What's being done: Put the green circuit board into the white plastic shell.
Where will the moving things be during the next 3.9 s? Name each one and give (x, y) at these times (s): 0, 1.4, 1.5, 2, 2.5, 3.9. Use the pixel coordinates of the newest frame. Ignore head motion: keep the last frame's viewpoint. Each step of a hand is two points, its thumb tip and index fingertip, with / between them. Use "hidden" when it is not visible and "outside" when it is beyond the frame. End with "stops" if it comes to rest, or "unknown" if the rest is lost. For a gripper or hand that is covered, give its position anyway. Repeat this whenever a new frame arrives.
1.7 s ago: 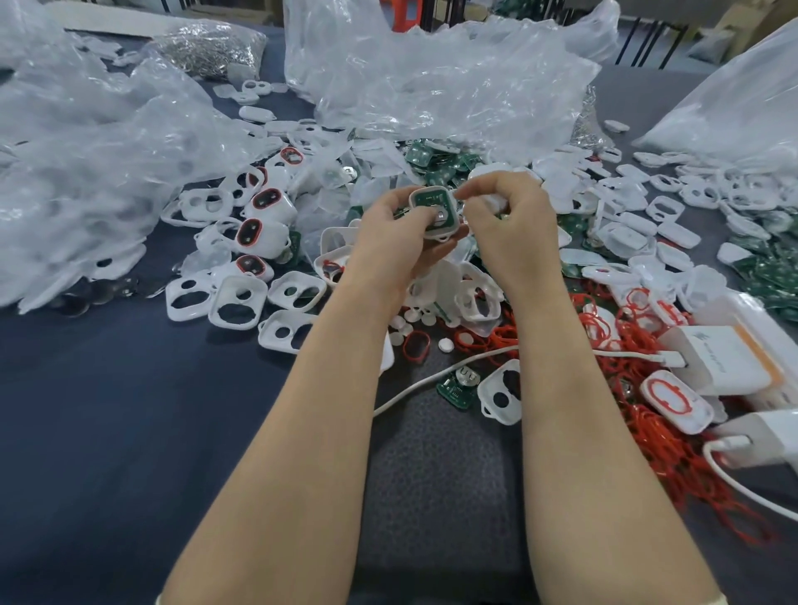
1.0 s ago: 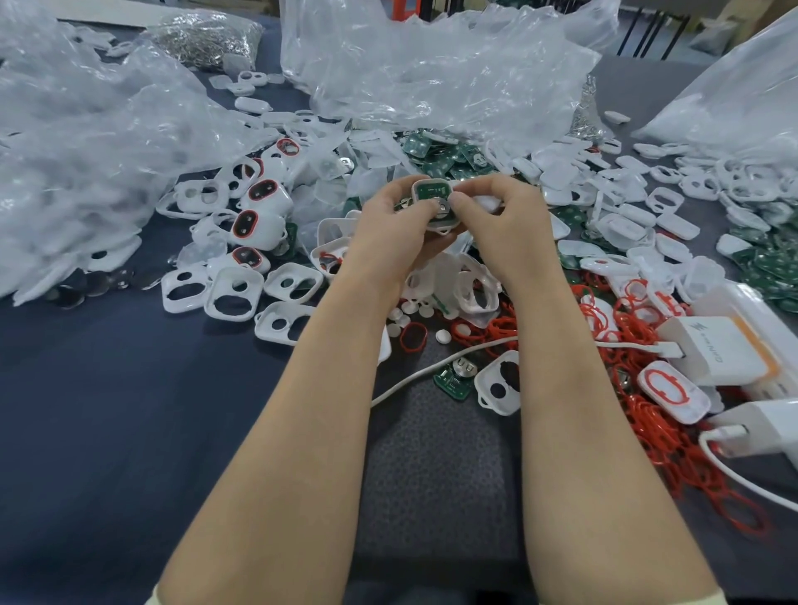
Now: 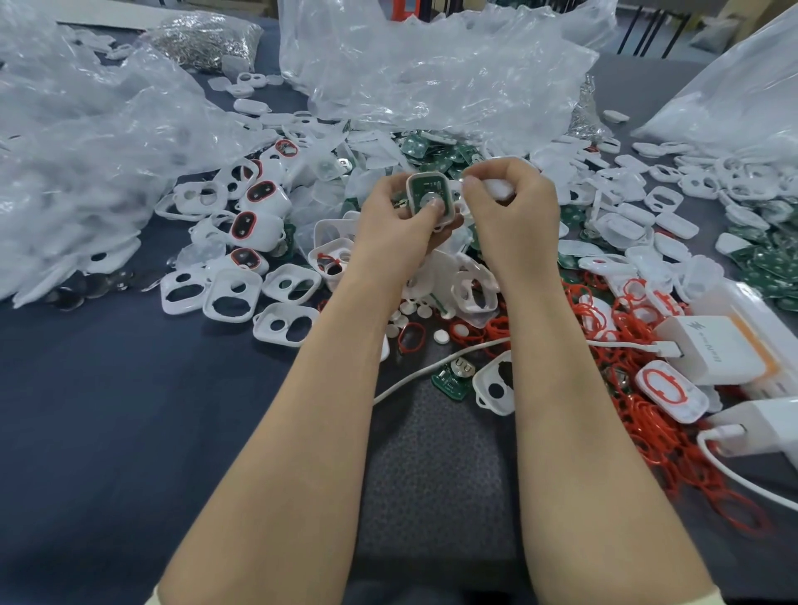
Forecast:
white plastic shell with red-rimmed window: (430, 200) (423, 188) (423, 187) (422, 189) (421, 192) (444, 211)
white plastic back cover: (496, 190) (499, 170) (497, 167) (485, 171) (474, 181) (451, 205)
left hand: (436, 203)/(423, 180) (428, 200)/(417, 173) (428, 199)/(414, 172) (413, 193)/(413, 179) (411, 184)/(411, 180) (418, 187)/(442, 190)
right hand: (469, 177)/(465, 172) (497, 184)/(500, 139) (493, 184)/(519, 148) (498, 177)/(495, 153) (487, 178)/(477, 153) (459, 179)/(448, 173)

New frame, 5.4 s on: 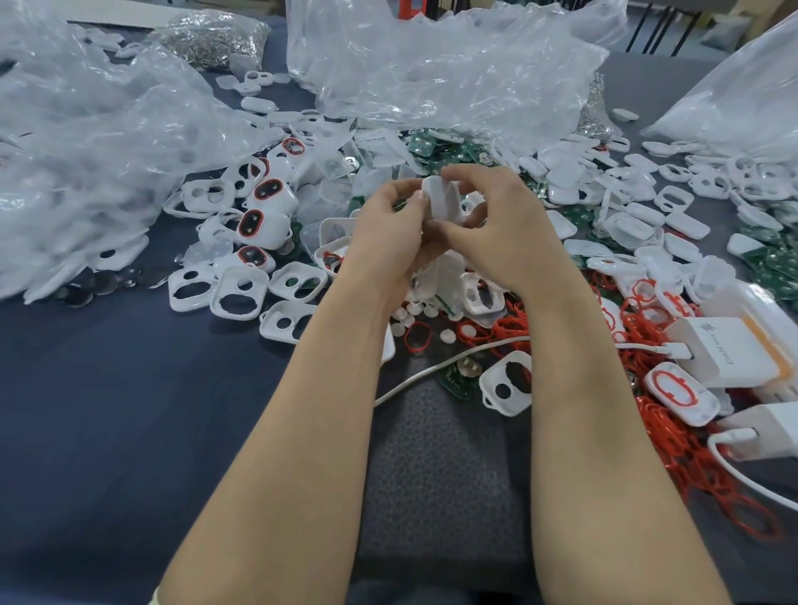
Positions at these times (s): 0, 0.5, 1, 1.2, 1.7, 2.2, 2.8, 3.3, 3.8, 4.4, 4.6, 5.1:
white plastic shell with red-rimmed window: (434, 203) (440, 207) (436, 203) (430, 201) (425, 204) (435, 206) (443, 212) stops
green circuit board with coin battery: hidden (438, 195) (435, 200) (430, 198) (424, 198) (460, 176) (448, 196) (446, 209) stops
white plastic back cover: (449, 201) (456, 193) (499, 199) (480, 231) (478, 237) (475, 245) stops
right hand: (426, 216)/(439, 161) (434, 207)/(454, 171) (476, 200)/(480, 169) (460, 233)/(459, 199) (431, 207)/(430, 188) (468, 169)/(478, 154) (465, 182)/(455, 168) (458, 189)/(448, 180) (459, 184)/(450, 175) (457, 187)/(446, 176) stops

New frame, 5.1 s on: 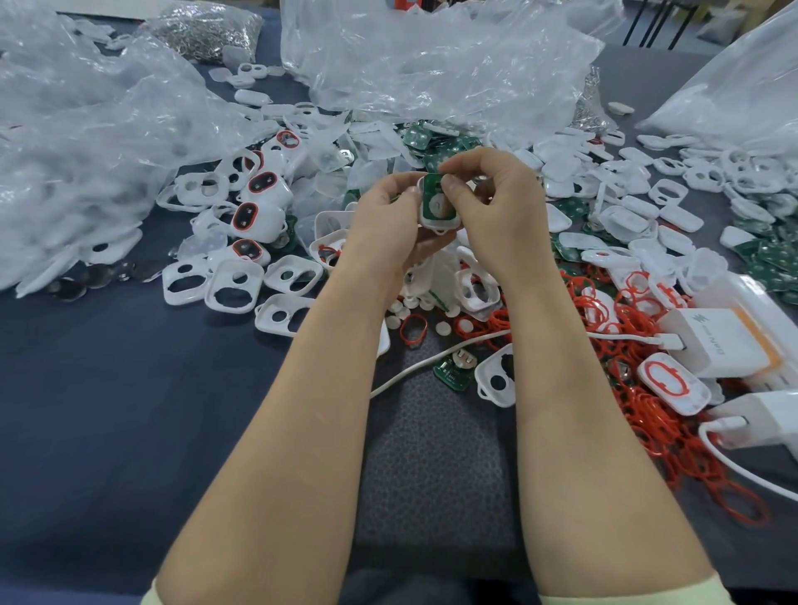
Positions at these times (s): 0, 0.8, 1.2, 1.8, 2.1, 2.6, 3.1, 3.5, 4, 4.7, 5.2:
white plastic shell with red-rimmed window: (439, 205) (440, 203) (441, 199) (438, 194) (440, 197) (404, 185) (406, 187) (412, 188) (420, 190) (423, 192) (426, 197)
green circuit board with coin battery: (438, 198) (438, 198) (439, 192) (437, 190) (439, 192) (402, 181) (405, 183) (411, 186) (420, 188) (421, 188) hidden
white plastic back cover: (464, 237) (464, 237) (464, 237) (464, 237) (464, 237) (476, 230) (475, 198) (468, 177) (489, 157) (454, 171) (426, 191)
left hand: (421, 190)/(434, 183) (423, 188)/(435, 178) (439, 199)/(439, 173) (442, 194)/(434, 173) (438, 194)/(433, 175) (404, 187)/(392, 167) (405, 188)/(395, 169) (410, 187)/(399, 170) (405, 187)/(411, 171) (414, 181)/(415, 169) (403, 184)/(419, 170)
right hand: (449, 180)/(438, 168) (450, 177)/(439, 168) (447, 177)/(444, 171) (462, 168)/(455, 158) (454, 178)/(455, 167) (481, 221)/(495, 235) (482, 192)/(483, 172) (479, 175)/(480, 159) (495, 168)/(503, 154) (467, 171)/(468, 150) (441, 182)/(434, 161)

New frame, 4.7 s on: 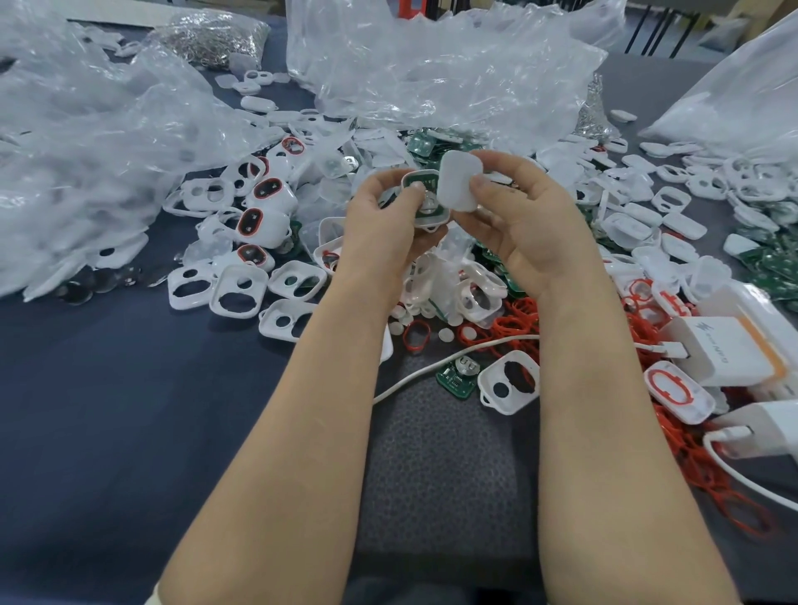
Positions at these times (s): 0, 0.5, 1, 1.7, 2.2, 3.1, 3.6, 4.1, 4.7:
white plastic shell with red-rimmed window: (426, 200) (430, 205) (430, 203) (439, 202) (429, 187) (438, 185) (445, 194) (439, 198) (442, 189)
white plastic back cover: (459, 181) (431, 200) (430, 200) (439, 200) (429, 183) (438, 182) (445, 191) hidden hidden
left hand: (418, 189)/(420, 177) (407, 192)/(423, 178) (406, 191)/(419, 179) (430, 182)/(433, 175) (419, 185)/(418, 159) (399, 167)/(440, 162) (427, 198)/(432, 189) (447, 196)/(449, 185) (432, 196)/(426, 186)
right hand: (470, 180)/(472, 158) (445, 190)/(438, 170) (450, 173)/(438, 167) (451, 183)/(450, 182) (438, 195)/(431, 200) (431, 191)/(450, 136) (441, 195)/(439, 182) (458, 182)/(447, 177) (447, 187)/(455, 171)

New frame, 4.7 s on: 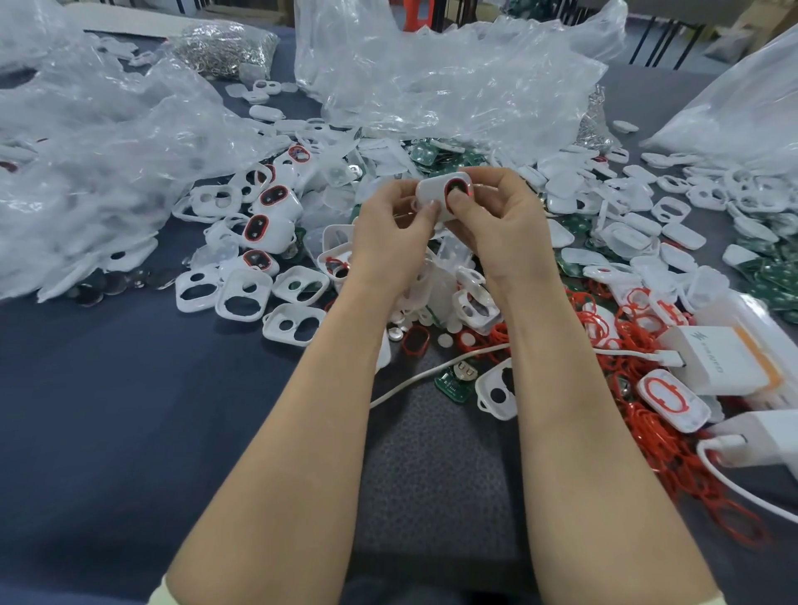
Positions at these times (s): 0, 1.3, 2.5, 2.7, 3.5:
white plastic shell with red-rimmed window: (444, 196) (437, 197) (442, 196) (440, 197) (421, 185)
left hand: (435, 203)/(429, 194) (426, 197)/(430, 192) (430, 198)/(428, 196) (428, 200)/(428, 195) (408, 184)/(417, 176)
right hand: (449, 194)/(457, 179) (442, 195)/(442, 186) (448, 193)/(444, 181) (446, 196)/(443, 184) (424, 189)/(422, 182)

